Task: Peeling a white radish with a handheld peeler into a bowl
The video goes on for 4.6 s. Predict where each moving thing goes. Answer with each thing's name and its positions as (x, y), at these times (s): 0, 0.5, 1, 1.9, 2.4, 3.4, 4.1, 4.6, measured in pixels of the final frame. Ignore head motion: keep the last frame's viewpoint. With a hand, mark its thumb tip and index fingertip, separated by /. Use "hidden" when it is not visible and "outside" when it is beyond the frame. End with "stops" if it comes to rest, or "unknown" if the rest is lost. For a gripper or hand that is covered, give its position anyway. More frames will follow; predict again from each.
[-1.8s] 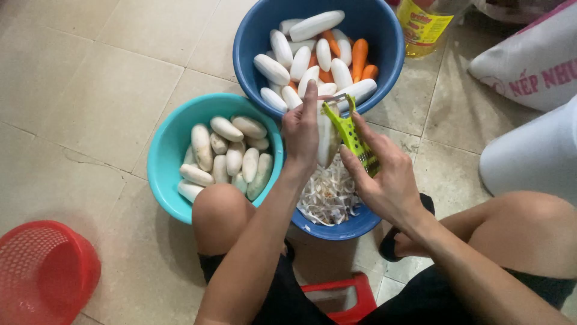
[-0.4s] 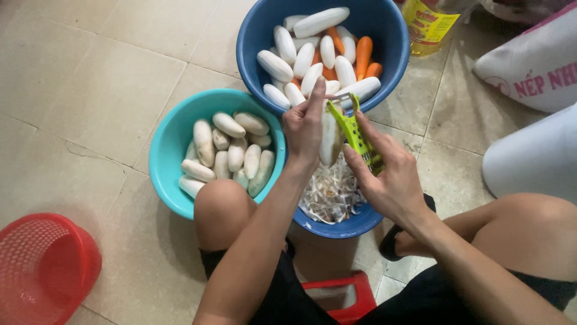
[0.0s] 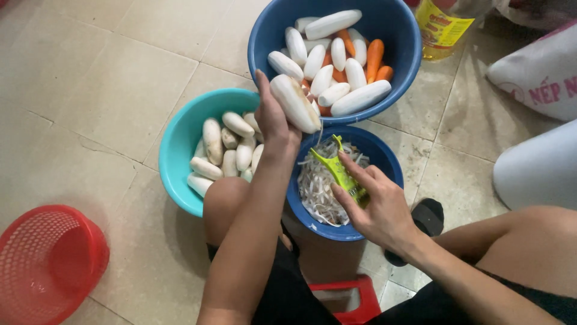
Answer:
green handheld peeler: (340, 172) (362, 141) (364, 137) (365, 139) (343, 171) (369, 139) (358, 158) (369, 139)
short white radish: (295, 104) (322, 124) (339, 136) (328, 125) (300, 108) (340, 139) (319, 120) (338, 138)
left hand: (263, 67)/(290, 81) (303, 74)/(329, 94) (337, 80)/(348, 102) (308, 75)/(334, 95) (266, 65)/(294, 79) (338, 82)/(351, 100) (296, 68)/(321, 85) (336, 82)/(347, 98)
right hand: (334, 191)/(339, 154) (352, 159)/(365, 120) (354, 157)/(367, 118) (354, 157)/(366, 115) (338, 194)/(342, 158) (358, 157)/(369, 117) (350, 176)/(358, 137) (358, 159)/(371, 120)

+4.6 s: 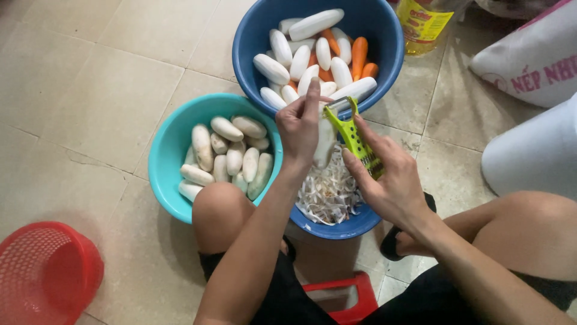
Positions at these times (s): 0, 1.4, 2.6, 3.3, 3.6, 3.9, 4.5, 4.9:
green handheld peeler: (352, 136) (352, 141) (347, 144) (343, 154) (334, 171) (349, 149) (350, 143) (332, 174)
short white radish: (324, 136) (325, 137) (315, 129) (316, 128) (280, 111) (307, 125) (325, 143) (288, 115)
left hand: (318, 81)/(331, 96) (306, 82)/(329, 108) (282, 72)/(320, 93) (298, 71)/(315, 101) (223, 78)/(270, 84) (274, 68)/(307, 101) (317, 76)/(336, 110) (245, 68)/(272, 91)
right hand: (343, 156)/(354, 117) (343, 159)/(352, 119) (340, 163)/(347, 123) (339, 174)/(345, 137) (330, 193)/(333, 154) (343, 162)/(351, 126) (343, 162)/(351, 121) (328, 196)/(333, 157)

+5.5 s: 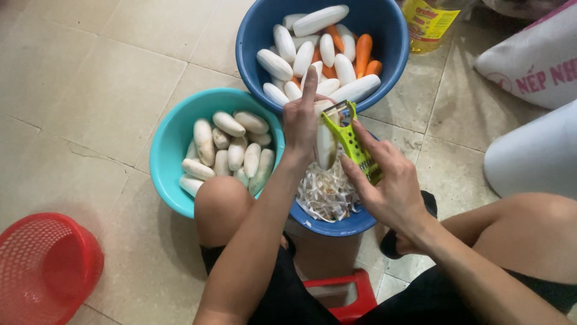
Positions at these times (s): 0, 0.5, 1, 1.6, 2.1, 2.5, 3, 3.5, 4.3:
green handheld peeler: (351, 142) (354, 141) (343, 166) (351, 145) (341, 170) (356, 161) (379, 150) (353, 146) (353, 166)
short white radish: (325, 136) (330, 142) (287, 109) (326, 133) (302, 118) (308, 120) (301, 134) (261, 89) (275, 82)
long white radish: (252, 160) (252, 160) (252, 160) (252, 160) (252, 160) (252, 160) (252, 160) (252, 160) (242, 148)
left hand: (316, 69)/(337, 104) (326, 71)/(345, 107) (241, 65)/(285, 81) (303, 72)/(331, 100) (257, 72)/(297, 86) (262, 81)/(300, 92) (280, 121)/(289, 127) (279, 96)/(263, 103) (255, 152)/(240, 161)
right hand: (344, 161)/(354, 121) (343, 158)/(354, 116) (338, 189)/(345, 145) (344, 164)/(354, 124) (335, 193)/(341, 155) (351, 182)/(358, 143) (372, 162)/(376, 135) (348, 160)/(353, 133) (346, 178)/(351, 154)

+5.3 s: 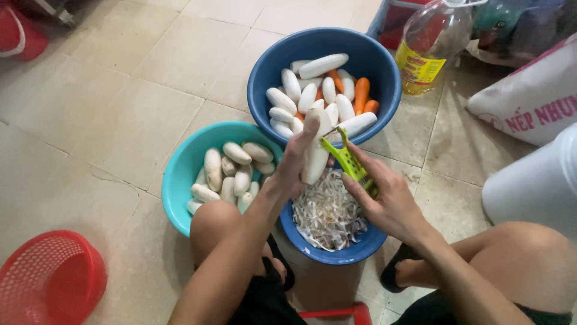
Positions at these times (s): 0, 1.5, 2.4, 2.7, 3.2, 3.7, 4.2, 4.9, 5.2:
green handheld peeler: (350, 162) (362, 146) (337, 174) (357, 148) (348, 157) (348, 159) (362, 146) (350, 160) (363, 145)
long white radish: (316, 146) (320, 139) (274, 121) (310, 135) (308, 130) (301, 125) (327, 140) (312, 125) (335, 136)
left hand: (317, 120)/(335, 135) (324, 116)/(337, 123) (276, 94)/(296, 99) (315, 107)/(328, 116) (309, 110)/(320, 115) (302, 102)/(319, 110) (329, 113)/(340, 123) (303, 101)/(321, 108) (328, 110)/(339, 114)
right hand: (345, 181)/(347, 142) (352, 160)/(361, 127) (334, 193)/(338, 157) (345, 162)/(358, 125) (342, 177)/(352, 140) (339, 174)/(349, 137) (350, 162)/(363, 126) (341, 177)/(350, 140) (350, 159)/(365, 124)

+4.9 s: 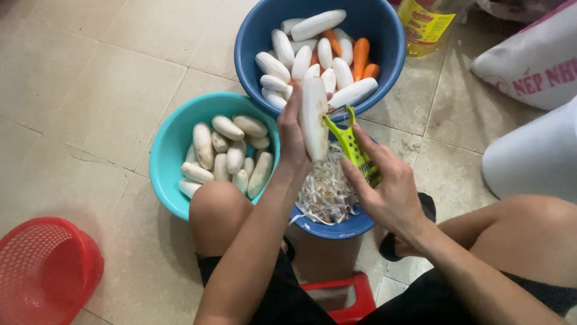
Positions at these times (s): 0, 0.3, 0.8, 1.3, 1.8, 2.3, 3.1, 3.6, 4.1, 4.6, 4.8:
green handheld peeler: (352, 145) (365, 129) (362, 132) (347, 155) (369, 128) (340, 158) (367, 131) (343, 157) (364, 149) (391, 143) (393, 138)
long white radish: (314, 118) (334, 133) (331, 132) (302, 110) (336, 133) (317, 113) (334, 133) (313, 110) (310, 117) (317, 134) (318, 131)
left hand: (298, 82)/(318, 89) (325, 91)/(338, 95) (324, 93)/(331, 95) (283, 79)/(303, 84) (332, 96)/(343, 103) (304, 85)/(314, 85) (327, 93)/(339, 91) (298, 82)/(313, 76) (296, 81)/(324, 82) (322, 98)/(335, 102) (320, 91)/(337, 106)
right hand: (342, 164)/(350, 123) (352, 145)/(367, 105) (350, 148)/(362, 108) (342, 175)/(348, 134) (357, 144)/(371, 104) (336, 180)/(344, 141) (354, 148)/(368, 107) (339, 179)/(348, 138) (372, 145)/(353, 131) (406, 127)/(370, 136) (411, 128)/(374, 130)

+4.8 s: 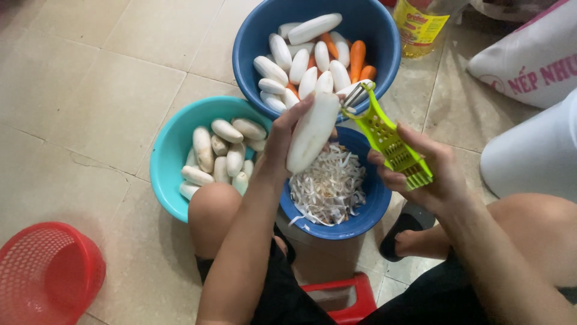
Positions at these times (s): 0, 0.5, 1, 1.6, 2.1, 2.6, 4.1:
green handheld peeler: (386, 137) (346, 143) (328, 172) (331, 169) (345, 146) (366, 131) (355, 145)
long white radish: (313, 132) (317, 124) (275, 105) (287, 111) (313, 123) (331, 134) (325, 123)
left hand: (313, 93)/(331, 107) (303, 87)/(314, 90) (250, 76)/(271, 75) (259, 86)/(268, 89) (297, 84)/(316, 88) (330, 97)/(338, 97) (314, 86)/(323, 84)
right hand: (403, 127)/(368, 130) (337, 162)/(346, 124) (325, 195)/(329, 158) (328, 190)/(332, 155) (337, 167)/(345, 126) (356, 149)/(367, 109) (347, 164)/(355, 126)

